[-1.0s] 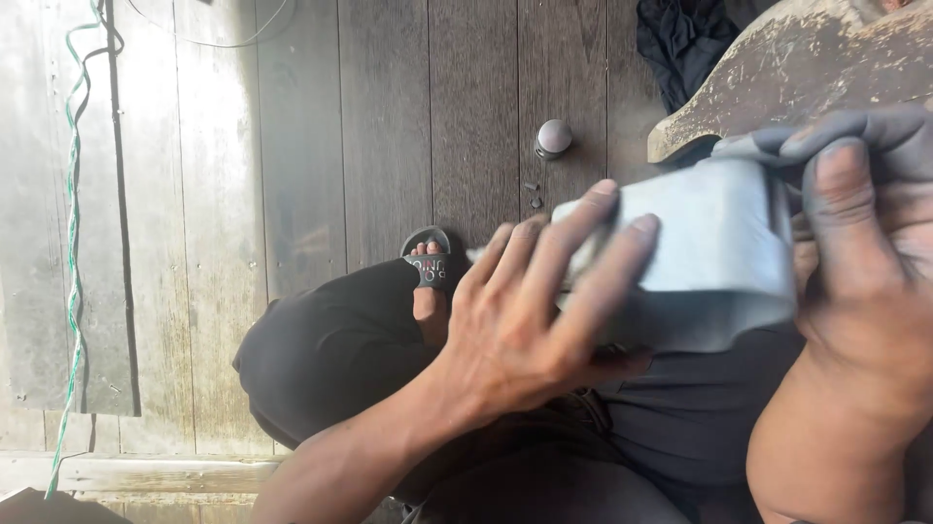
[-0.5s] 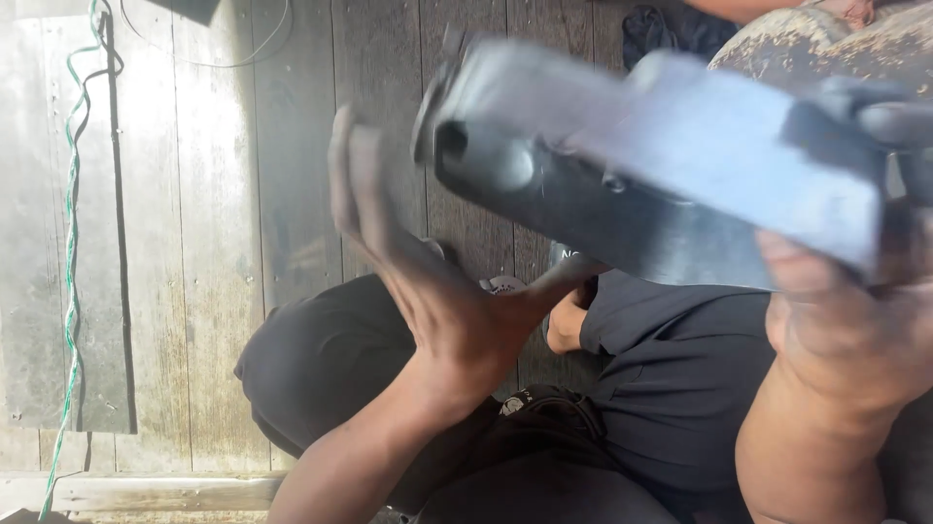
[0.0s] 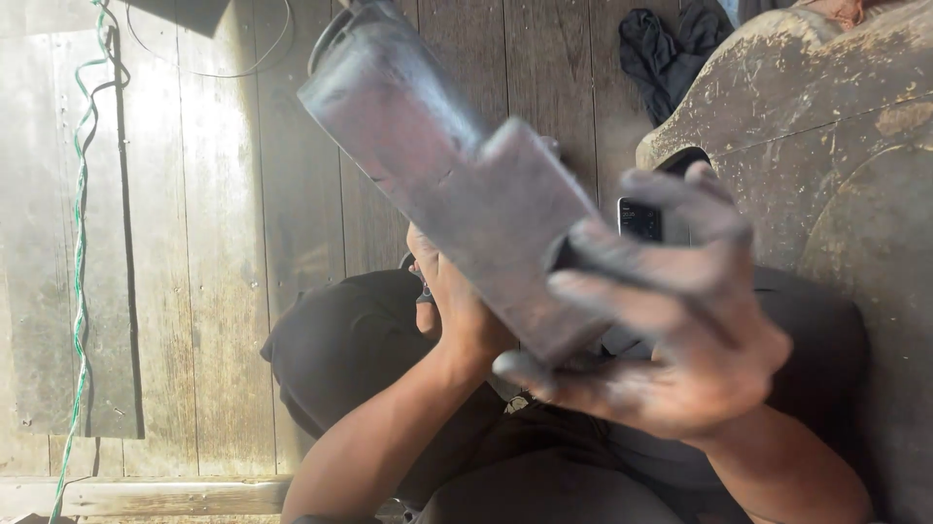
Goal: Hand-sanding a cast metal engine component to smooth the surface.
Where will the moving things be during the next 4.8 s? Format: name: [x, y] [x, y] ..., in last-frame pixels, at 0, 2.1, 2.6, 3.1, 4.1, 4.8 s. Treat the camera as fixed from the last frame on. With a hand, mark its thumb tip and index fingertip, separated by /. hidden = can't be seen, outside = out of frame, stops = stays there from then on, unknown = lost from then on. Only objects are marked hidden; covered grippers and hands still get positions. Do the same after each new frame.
cast metal engine cover: [459, 189] [731, 308] [612, 307] [584, 294] [605, 327] [590, 309]
small dark sandpaper piece: [571, 258] [778, 166] [625, 164] [575, 214] [583, 262] [563, 225]
left hand: [496, 210]/[509, 187] [569, 260]/[577, 179] [527, 218]/[574, 205] [506, 211]/[572, 194] [529, 226]/[598, 226] [515, 223]/[588, 222]
right hand: [503, 350]/[565, 281] [755, 224]/[759, 219] [637, 201]/[627, 186] [586, 262]/[572, 240] [598, 284]/[581, 282] [594, 266]/[564, 251]

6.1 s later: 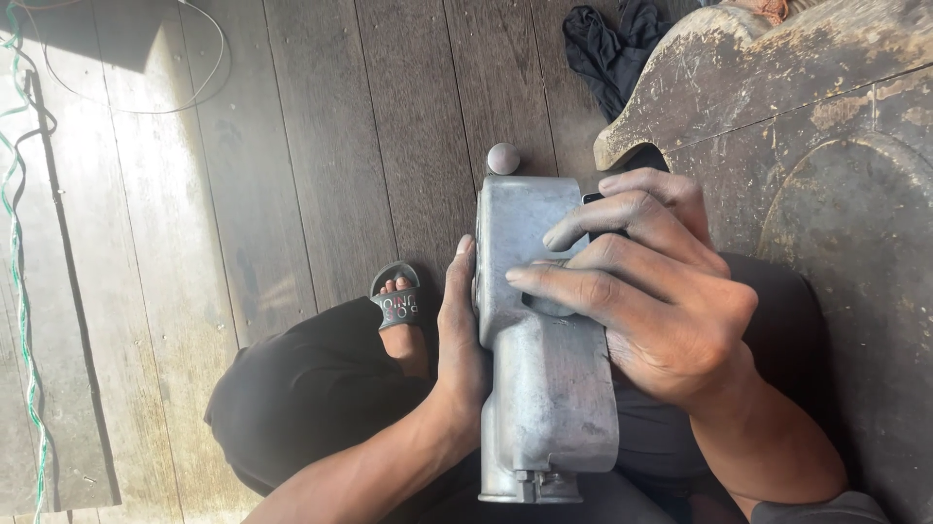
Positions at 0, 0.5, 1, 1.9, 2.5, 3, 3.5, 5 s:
cast metal engine cover: [544, 335] [548, 340] [546, 341] [548, 342] [547, 349] [546, 341] [547, 351] [561, 357]
small dark sandpaper piece: [542, 297] [491, 279] [499, 284] [499, 287] [542, 318] [494, 282] [552, 310] [577, 186]
left hand: [459, 253]/[526, 239] [455, 253]/[525, 234] [459, 256]/[524, 236] [460, 259]/[532, 246] [464, 261]/[535, 253] [458, 257]/[526, 241] [467, 257]/[542, 247] [491, 259]/[556, 268]
right hand: [537, 295]/[518, 292] [517, 315]/[504, 292] [525, 325]/[513, 315] [530, 325]/[509, 315] [542, 329]/[558, 338] [527, 313]/[505, 305] [537, 320]/[551, 327] [612, 186]/[583, 190]

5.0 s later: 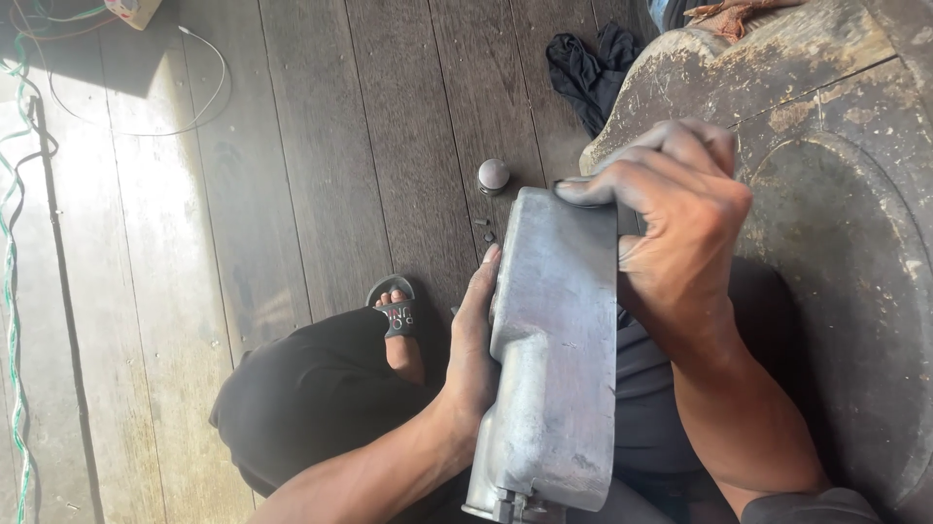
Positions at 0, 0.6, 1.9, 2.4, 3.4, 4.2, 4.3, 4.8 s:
cast metal engine cover: [554, 354] [564, 363] [557, 360] [553, 350] [531, 336] [524, 326] [526, 328] [528, 335]
small dark sandpaper piece: [566, 191] [511, 190] [527, 232] [525, 245] [519, 256] [509, 192] [510, 192] [489, 240]
left hand: [487, 261]/[548, 271] [489, 267]/[542, 256] [489, 269]/[538, 255] [476, 263]/[534, 251] [453, 254]/[521, 245] [441, 248]/[503, 232] stops
right hand: [597, 190]/[571, 194] [530, 255]/[520, 196] [527, 257]/[537, 256] [521, 268]/[533, 267] [515, 271]/[529, 270] [527, 232]/[510, 211] [525, 238]/[510, 212] [526, 259]/[501, 247]

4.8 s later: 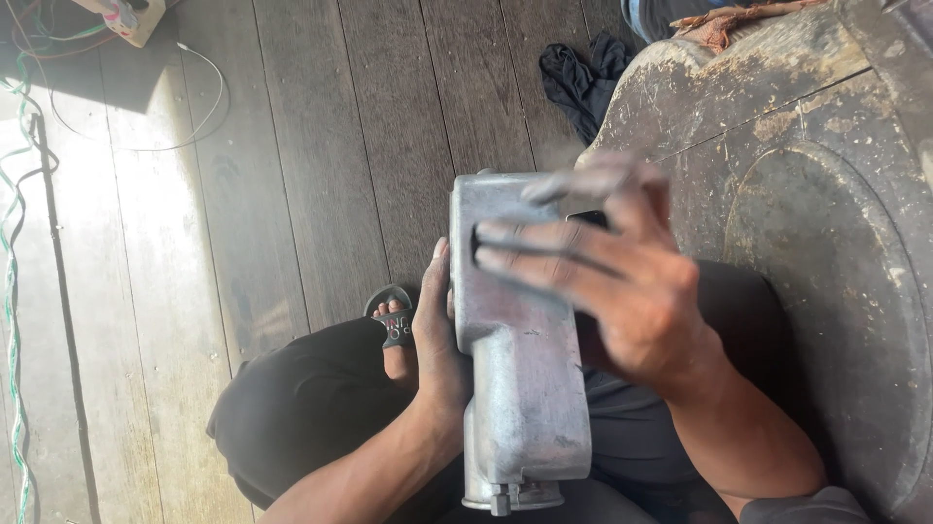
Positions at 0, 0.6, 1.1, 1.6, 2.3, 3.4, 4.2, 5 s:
cast metal engine cover: [520, 338] [512, 337] [510, 331] [525, 342] [525, 342] [531, 351] [480, 325] [426, 334]
small dark sandpaper piece: [477, 245] [497, 199] [459, 226] [480, 230] [449, 298] [498, 233] [523, 167] [490, 274]
left hand: [438, 255]/[500, 233] [440, 258]/[492, 239] [439, 258]/[497, 231] [447, 257]/[511, 243] [439, 265]/[493, 246] [445, 266]/[517, 257] [391, 266]/[454, 233] [390, 278]/[465, 256]
right hand: [512, 262]/[489, 250] [525, 241]/[495, 223] [503, 262]/[477, 242] [526, 262]/[486, 246] [501, 322]/[464, 294] [519, 268]/[499, 258] [557, 182]/[546, 151] [531, 286]/[520, 267]

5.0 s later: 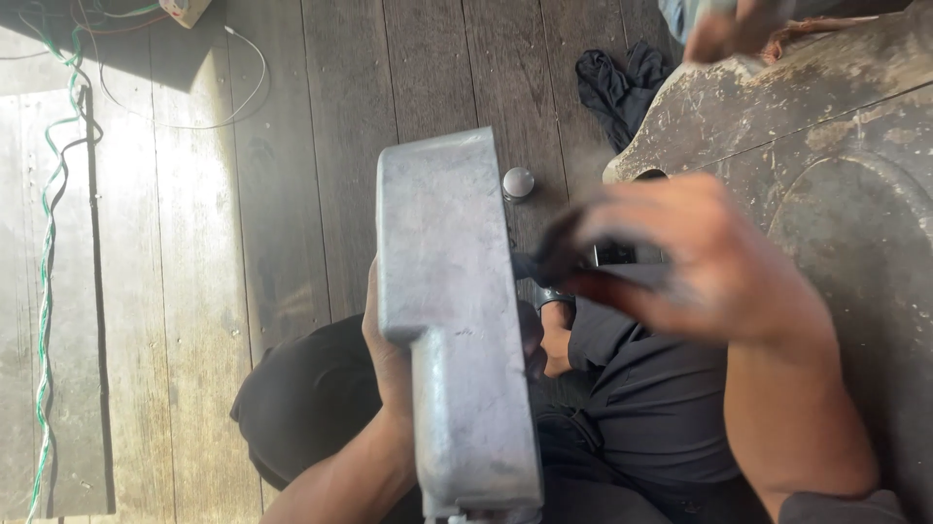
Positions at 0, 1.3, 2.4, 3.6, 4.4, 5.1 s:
cast metal engine cover: [456, 323] [544, 349] [546, 344] [567, 360] stops
small dark sandpaper piece: [536, 266] [557, 214] [556, 214] [520, 208] [555, 248] [534, 232]
left hand: [427, 264]/[498, 248] [470, 263]/[537, 259] [476, 257]/[539, 250] [496, 264]/[556, 264] [502, 275]/[561, 278] [497, 271]/[555, 274]
right hand: [578, 282]/[569, 261] [601, 240]/[561, 238] [590, 252]/[557, 245] [546, 267]/[524, 220] [552, 267]/[563, 268] [532, 287]/[537, 255]

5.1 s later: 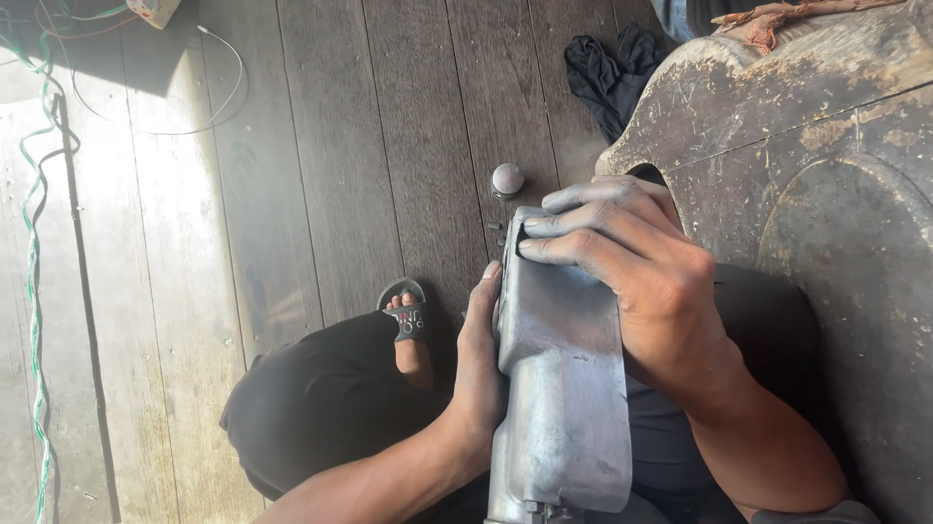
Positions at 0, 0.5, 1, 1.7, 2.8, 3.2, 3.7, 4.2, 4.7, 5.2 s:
small dark sandpaper piece: [522, 239] [506, 237] [546, 253] [545, 262] [600, 306] [546, 259] [527, 245] [600, 308] [520, 242] [600, 308]
left hand: [488, 276]/[550, 276] [493, 276]/[552, 274] [502, 270]/[575, 274] [495, 271]/[557, 277] [490, 276]/[552, 265] [489, 275]/[552, 269] [483, 274]/[545, 268] [486, 282]/[531, 271] [481, 277]/[538, 264] [488, 281]/[539, 266]
right hand: [521, 294]/[525, 262] [525, 293]/[513, 253] [543, 268]/[544, 266] [541, 262]/[548, 281] [584, 282]/[614, 320] [544, 265]/[544, 273] [538, 264]/[535, 269] [579, 288]/[614, 325] [535, 270]/[524, 266] [580, 287]/[616, 327]

